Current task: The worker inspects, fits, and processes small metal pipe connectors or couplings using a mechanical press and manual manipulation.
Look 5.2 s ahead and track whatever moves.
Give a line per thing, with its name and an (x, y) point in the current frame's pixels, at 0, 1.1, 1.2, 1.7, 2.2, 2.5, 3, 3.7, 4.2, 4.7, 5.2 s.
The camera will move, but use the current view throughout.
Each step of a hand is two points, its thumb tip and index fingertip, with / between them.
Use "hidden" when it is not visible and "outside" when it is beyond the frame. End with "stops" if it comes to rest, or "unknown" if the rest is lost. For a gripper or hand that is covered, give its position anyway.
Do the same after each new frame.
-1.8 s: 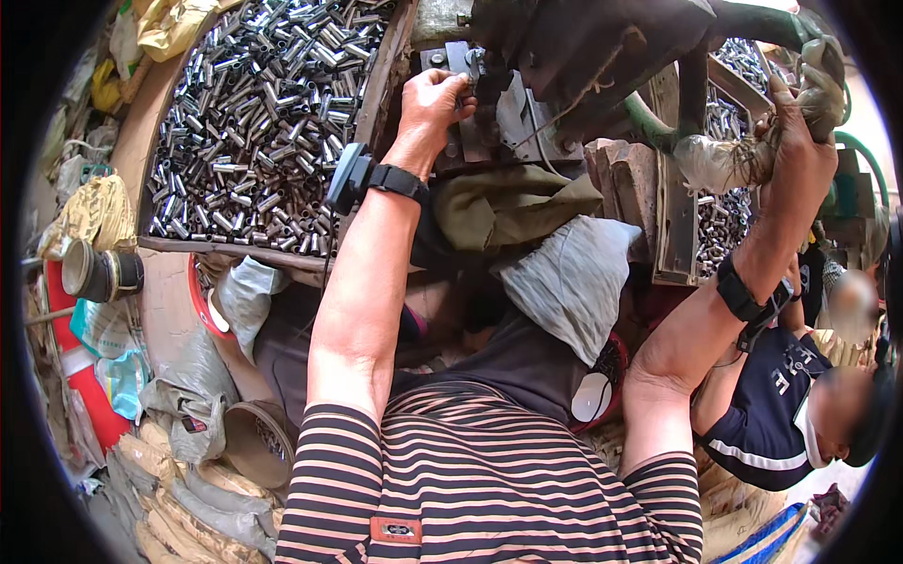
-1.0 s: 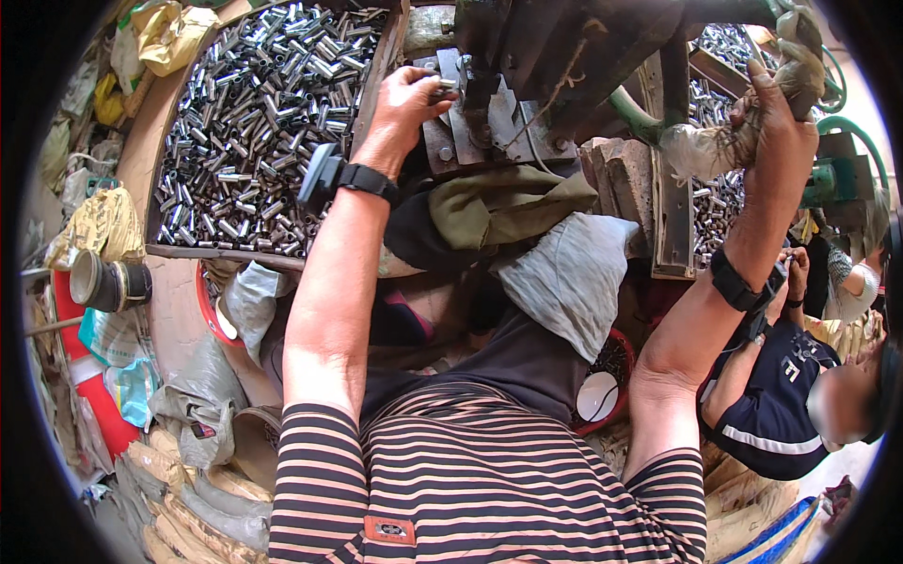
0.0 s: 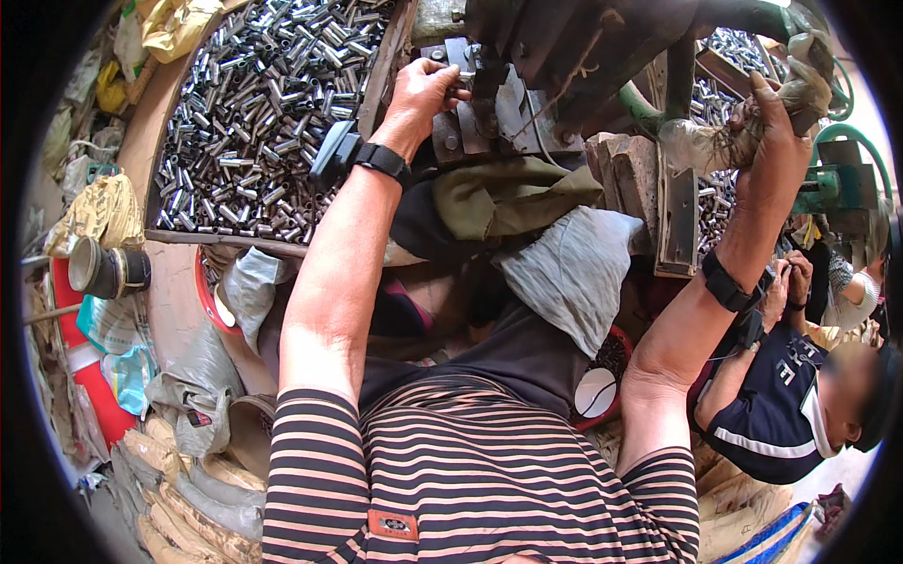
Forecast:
green press handwheel with cloth-wrapped rim: (787, 82) (792, 90) (789, 90) (797, 67) (761, 44) (783, 72) (776, 84) stops
small steel sleeve: hidden hidden hidden hidden hidden hidden hidden hidden (333, 107) (328, 181) (354, 197)
short steel pin: hidden hidden hidden hidden hidden hidden hidden (306, 177) (303, 172) (309, 183) (336, 197)
left hand: (459, 67)/(456, 69) (453, 76)/(456, 81) (455, 73)/(455, 79) (470, 66)/(470, 81) (460, 67)/(447, 80) (344, 134)/(332, 130) (295, 175)/(285, 174) (301, 179)/(299, 176) (295, 174)/(295, 171) (295, 186)/(303, 178) (326, 203)/(327, 191)
right hand: (753, 84)/(762, 76) (752, 86)/(756, 86) (748, 90)/(753, 86) (761, 84)/(774, 80) (742, 96)/(742, 96) (763, 135)/(767, 129) (450, 131)/(459, 127) (336, 114)/(352, 97) (331, 113)/(335, 97) (341, 176)/(334, 164) (368, 190)/(368, 184)

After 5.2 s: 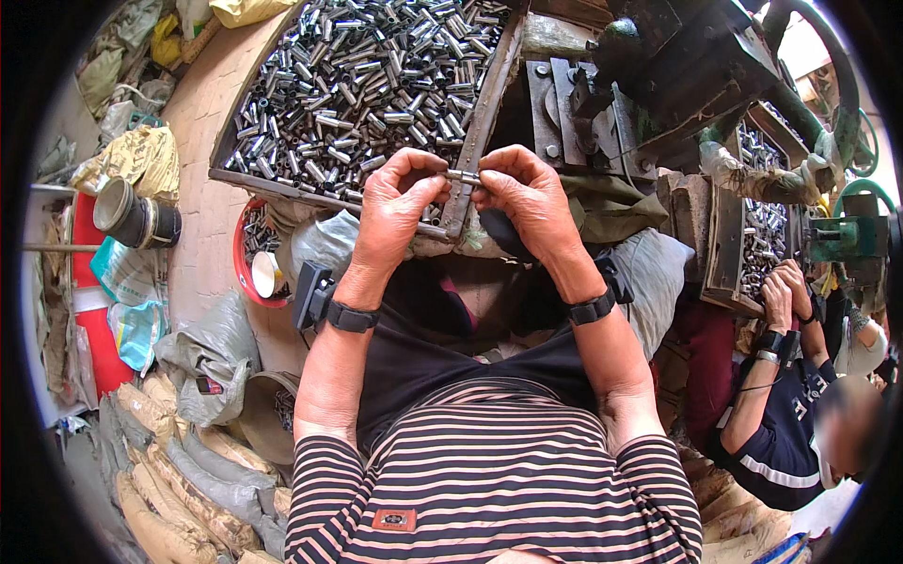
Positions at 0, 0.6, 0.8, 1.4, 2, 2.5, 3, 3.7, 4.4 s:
small steel sleeve: (470, 178) (469, 207) (460, 208) hidden hidden hidden hidden hidden hidden
short steel pin: (451, 173) (454, 208) (450, 209) hidden hidden hidden hidden hidden hidden
small steel sleeve: hidden hidden hidden hidden (450, 140) (451, 174) (465, 168) (454, 195) hidden
short steel pin: hidden hidden hidden hidden (429, 142) (441, 172) (443, 168) (447, 194) hidden
left hand: (439, 177)/(443, 166) (454, 212)/(460, 190) (448, 217)/(460, 195) (428, 138)/(425, 127) (420, 144)/(424, 144) (437, 173)/(439, 169) (432, 171)/(435, 162) (439, 197)/(449, 184) (400, 154)/(404, 159)
right hand: (487, 173)/(485, 168) (485, 196)/(483, 190) (476, 193)/(474, 187) (449, 140)/(457, 130) (466, 149)/(468, 144) (455, 190)/(452, 164) (486, 163)/(480, 164) (467, 192)/(465, 196) (448, 138)/(443, 133)

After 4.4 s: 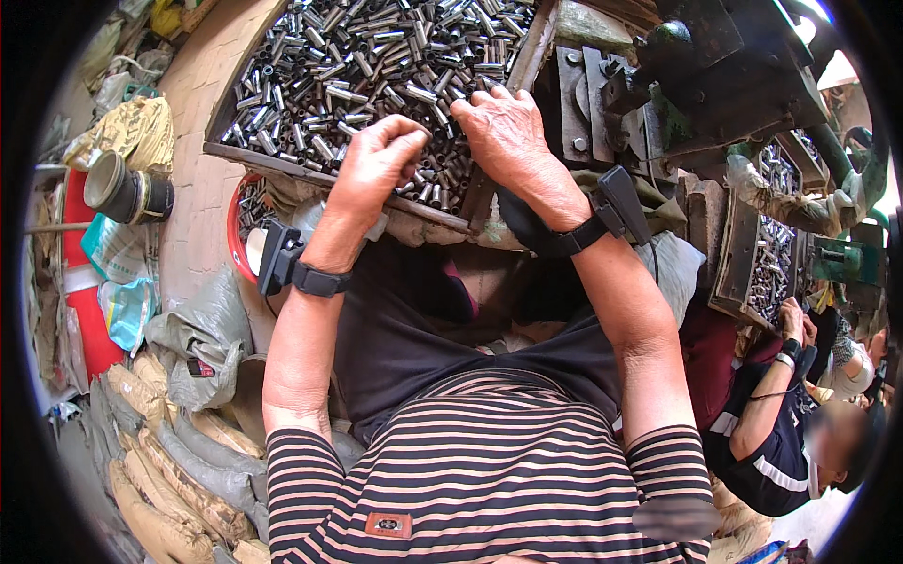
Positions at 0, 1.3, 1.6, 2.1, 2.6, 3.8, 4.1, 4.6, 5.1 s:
small steel sleeve: hidden (489, 159) (493, 162) (497, 160) (498, 170) (494, 180) (466, 178) (463, 190) (465, 190)
left hand: (418, 136)/(422, 141) (480, 166)/(479, 153) (459, 154)/(466, 150) (468, 150)/(471, 148) (475, 156)/(474, 161) (435, 131)/(465, 146) (421, 141)/(461, 141) (430, 153)/(460, 143) (440, 150)/(465, 131)
right hand: (469, 122)/(464, 116) (506, 159)/(511, 159) (509, 163)/(511, 159) (519, 164)/(519, 161) (518, 178)/(519, 176) (507, 192)/(508, 191) (480, 196)/(484, 196) stops

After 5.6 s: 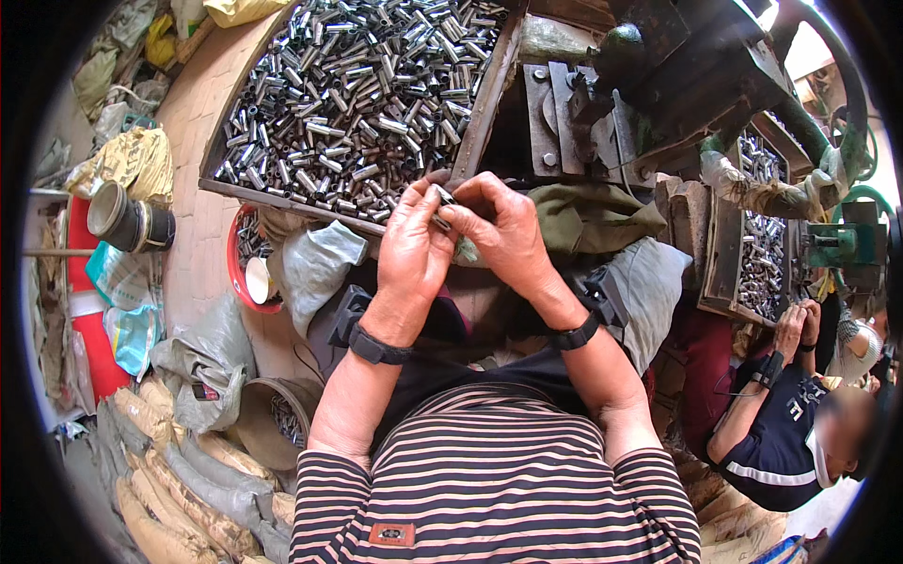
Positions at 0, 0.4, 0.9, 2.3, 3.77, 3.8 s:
small steel sleeve: hidden (481, 120) (474, 131) (479, 216) (543, 220) (546, 220)
left hand: (429, 191)/(436, 174) (394, 146)/(401, 140) (443, 158)/(435, 148) (428, 204)/(415, 195) (498, 197)/(500, 200) (501, 199)/(503, 201)
right hand: (455, 203)/(465, 198) (474, 125)/(483, 112) (484, 132)/(495, 123) (489, 208)/(498, 204) (558, 211)/(562, 211) (562, 210)/(567, 211)

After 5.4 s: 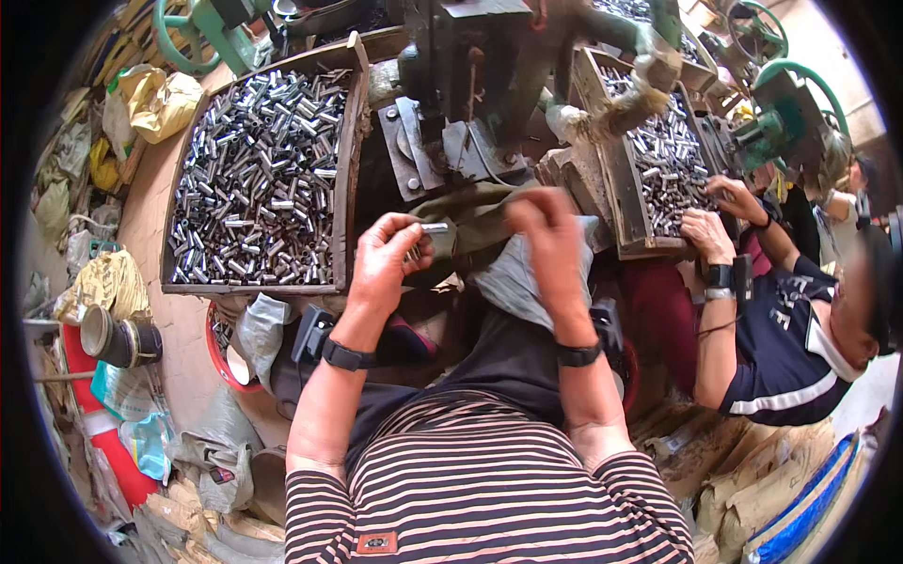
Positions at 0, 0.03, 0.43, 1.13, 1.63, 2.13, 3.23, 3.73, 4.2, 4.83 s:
green press handwheel with cloth-wrapped rim: (646, 49) (646, 49) (649, 38) (654, 30) (655, 35) (662, 58) (655, 40) (666, 43) (663, 43) (642, 40)
small steel sleeve: (436, 227) (430, 218) (408, 137) (425, 122) (395, 127) hidden (410, 125) (414, 122) hidden hidden
short steel pin: (423, 228) (419, 219) (400, 141) hidden hidden hidden hidden hidden hidden hidden
left hand: (417, 223)/(420, 222) (411, 216)/(414, 215) (397, 141)/(395, 141) (425, 116)/(425, 120) (388, 119)/(388, 119) (426, 111)/(427, 116) (403, 119)/(393, 123) (406, 115)/(408, 118) (419, 115)/(413, 123) (299, 235)/(292, 230)
right hand: (522, 206)/(526, 203) (554, 188)/(557, 186) (670, 113)/(640, 94) (629, 84)/(636, 85) (632, 63)/(632, 68) (612, 97)/(617, 101) (610, 83)/(614, 86) (632, 53)/(635, 56) (617, 93)/(626, 92) (587, 132)/(608, 112)

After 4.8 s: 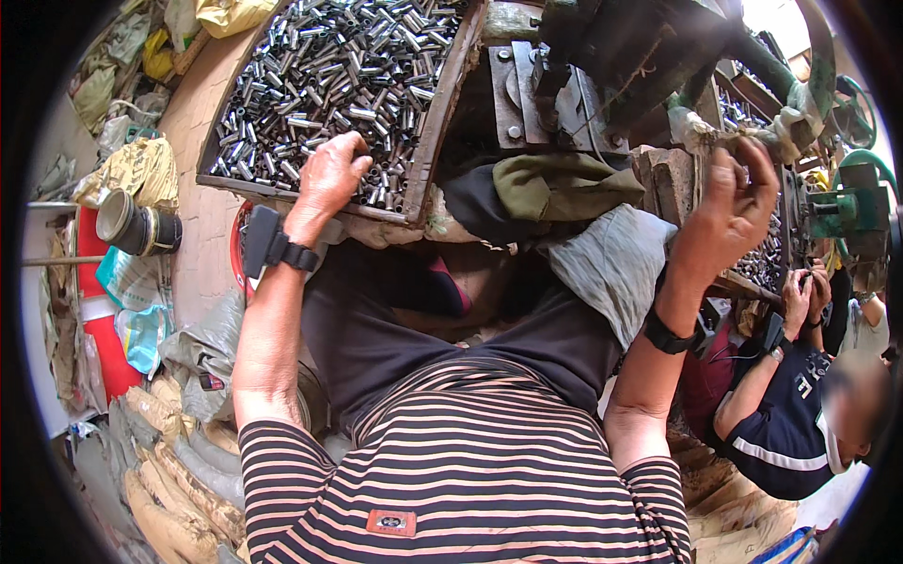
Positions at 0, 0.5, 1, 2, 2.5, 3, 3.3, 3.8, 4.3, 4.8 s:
small steel sleeve: hidden hidden hidden (437, 171) (438, 167) (442, 167) (436, 171) (430, 184) (432, 200) (433, 201)
short steel pin: hidden hidden hidden hidden (412, 160) (424, 167) (423, 171) (419, 183) (414, 194) (412, 193)
left hand: (367, 158)/(360, 150) (386, 143)/(373, 134) (370, 155)/(372, 151) (400, 176)/(396, 164) (404, 156)/(410, 154) (408, 169)/(417, 161) (412, 172)/(417, 164) (408, 185)/(414, 179) (400, 185)/(407, 186) (400, 189)/(407, 187)
right hand: (725, 154)/(746, 144) (497, 126)/(503, 122) (423, 152)/(429, 143) (448, 179)/(453, 174) (451, 168)/(451, 165) (457, 171)/(458, 164) (455, 181)/(454, 175) (448, 193)/(448, 181) (453, 189)/(444, 195) (455, 188)/(446, 197)

